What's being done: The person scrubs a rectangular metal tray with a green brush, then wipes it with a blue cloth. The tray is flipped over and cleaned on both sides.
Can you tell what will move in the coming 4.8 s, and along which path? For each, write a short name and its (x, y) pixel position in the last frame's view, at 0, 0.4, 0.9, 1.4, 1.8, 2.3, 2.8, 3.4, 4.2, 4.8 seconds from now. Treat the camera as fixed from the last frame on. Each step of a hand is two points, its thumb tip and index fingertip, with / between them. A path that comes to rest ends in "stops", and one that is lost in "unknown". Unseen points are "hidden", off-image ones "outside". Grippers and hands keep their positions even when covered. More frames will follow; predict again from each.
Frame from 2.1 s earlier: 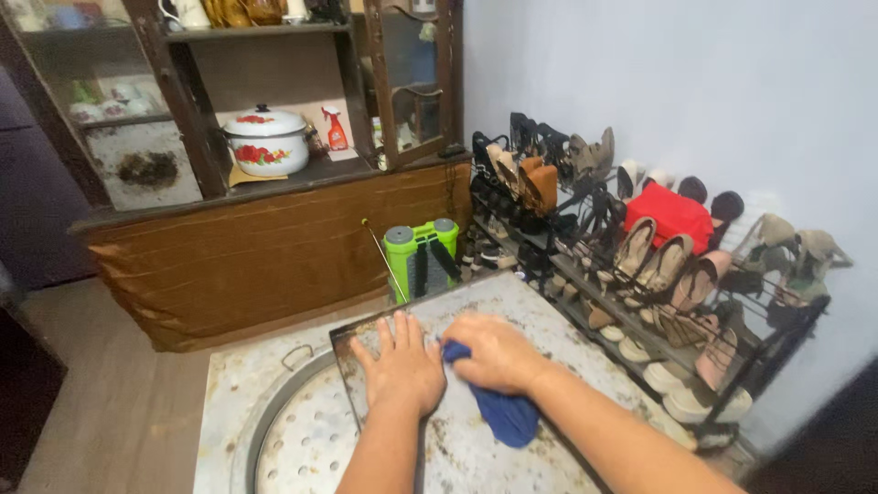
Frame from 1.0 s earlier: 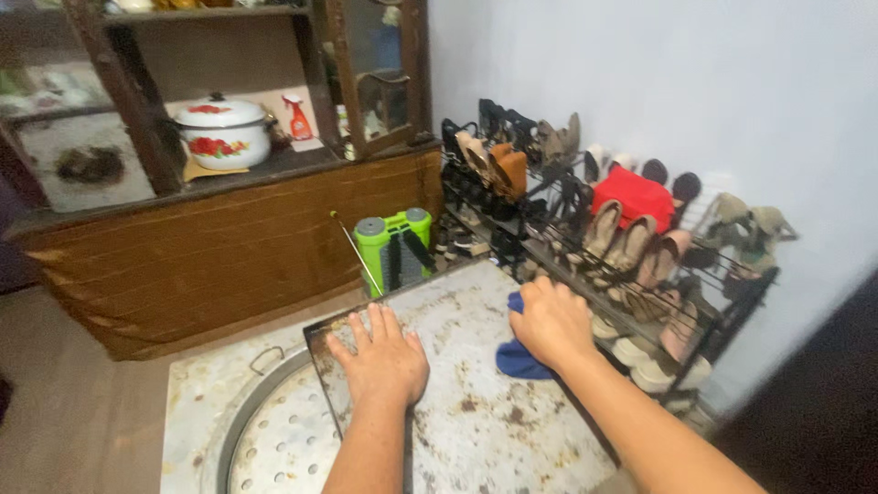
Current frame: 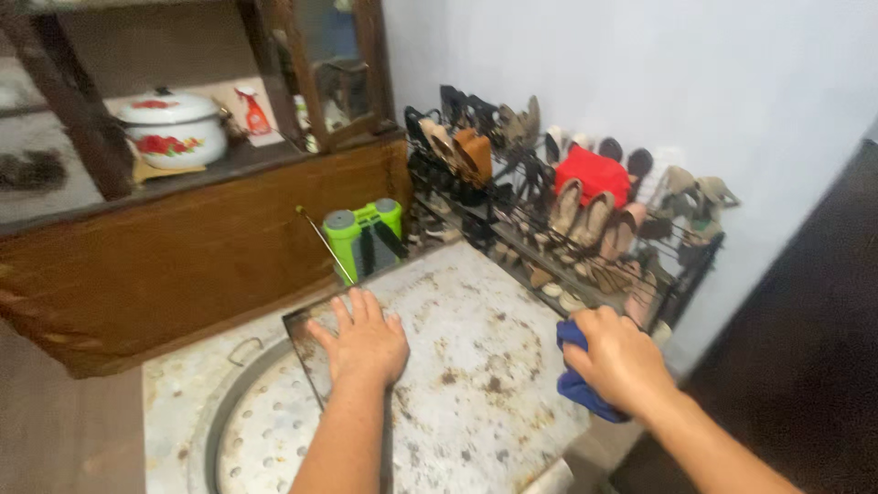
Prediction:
rectangular metal tray: (450, 377) (423, 351) (434, 348) (423, 354) (449, 344) (447, 352) (453, 364) (431, 374) (447, 369) (457, 335)
blue cloth: (579, 376) (446, 269) (372, 296) (446, 258) (305, 317) (323, 374) (378, 493) (488, 333) (504, 315) (506, 244)
left hand: (394, 320)/(365, 294) (389, 320)/(354, 305) (385, 324)/(353, 309) (297, 335)/(281, 339) (286, 334)/(282, 336) (269, 314)/(286, 337) (289, 335)/(284, 327) (288, 338)/(288, 340) (300, 349)/(278, 343) (330, 307)/(337, 325)
right hand: (569, 345)/(575, 318) (439, 258)/(451, 229) (380, 300)/(361, 278) (450, 258)/(465, 242) (321, 326)/(315, 318) (321, 374)/(301, 368) outside (452, 301)/(452, 284) (495, 285)/(502, 265) (480, 208)/(485, 206)

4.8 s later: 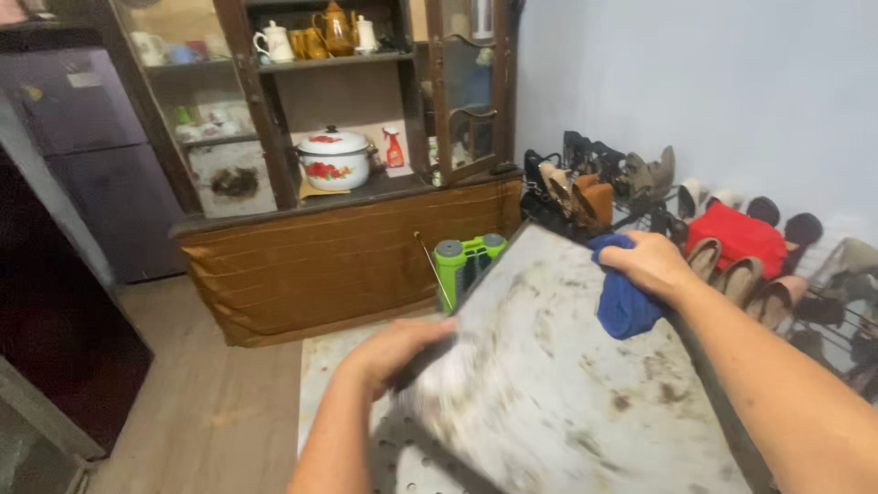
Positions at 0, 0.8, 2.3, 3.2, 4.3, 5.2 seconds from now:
rectangular metal tray: (562, 377) (545, 394) (532, 409) (527, 404) (529, 395) (535, 391)
blue cloth: (624, 295) (406, 341) (635, 386) (496, 329) outside outside
left hand: (449, 326)/(449, 344) (399, 352)/(401, 372) (506, 354)/(465, 325) (407, 357)/(392, 354) stops
right hand: (601, 256)/(605, 254) (407, 352)/(411, 334) (613, 350)/(636, 346) (498, 340)/(499, 320) outside outside

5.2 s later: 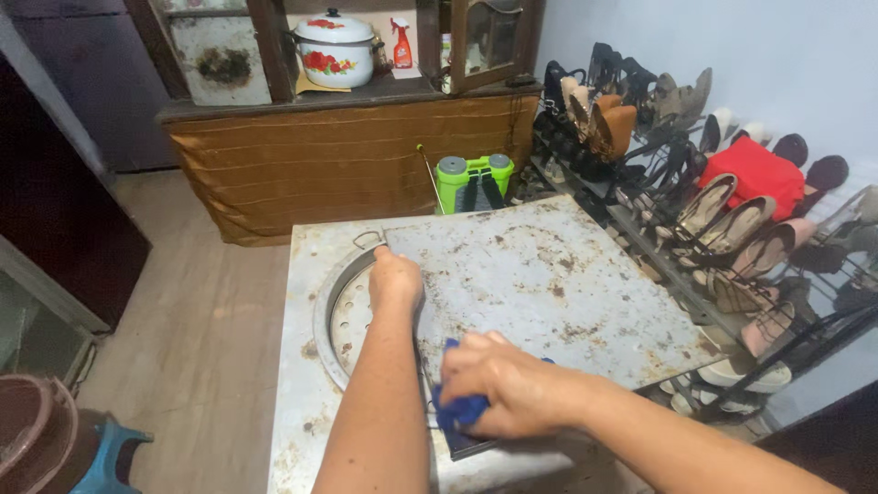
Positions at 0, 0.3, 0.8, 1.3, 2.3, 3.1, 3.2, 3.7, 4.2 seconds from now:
blue cloth: (460, 405) (453, 305) (572, 381) (514, 437) (609, 262) (397, 225) (410, 248) (395, 240) (459, 364)
left hand: (399, 257)/(386, 257) (399, 256)/(385, 254) (403, 256)/(389, 257) (406, 258)/(388, 257) (401, 255)/(384, 256) (378, 233)/(391, 253) (375, 231)/(392, 256) (372, 228)/(395, 259) (408, 254)/(390, 260)
right hand: (465, 422)/(453, 408) (429, 300)/(425, 282) (604, 402)/(579, 387) (518, 492)/(495, 465) (618, 269)/(610, 253) (398, 259)/(385, 243) (412, 281)/(393, 265) (405, 248)/(390, 235) (473, 421)/(446, 395)

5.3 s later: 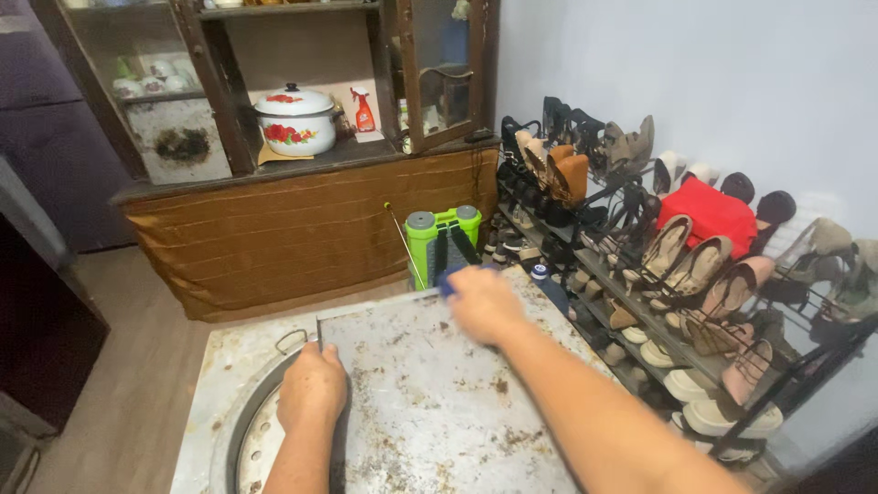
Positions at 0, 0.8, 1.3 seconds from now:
rectangular metal tray: (460, 398) (483, 295) (570, 320)
blue cloth: (449, 281) (623, 161) (313, 136)
left hand: (331, 346)/(320, 356) (313, 164)/(330, 214) (393, 188)/(383, 213)
right hand: (450, 298)/(454, 290) (616, 169)/(638, 133) (341, 152)/(325, 96)

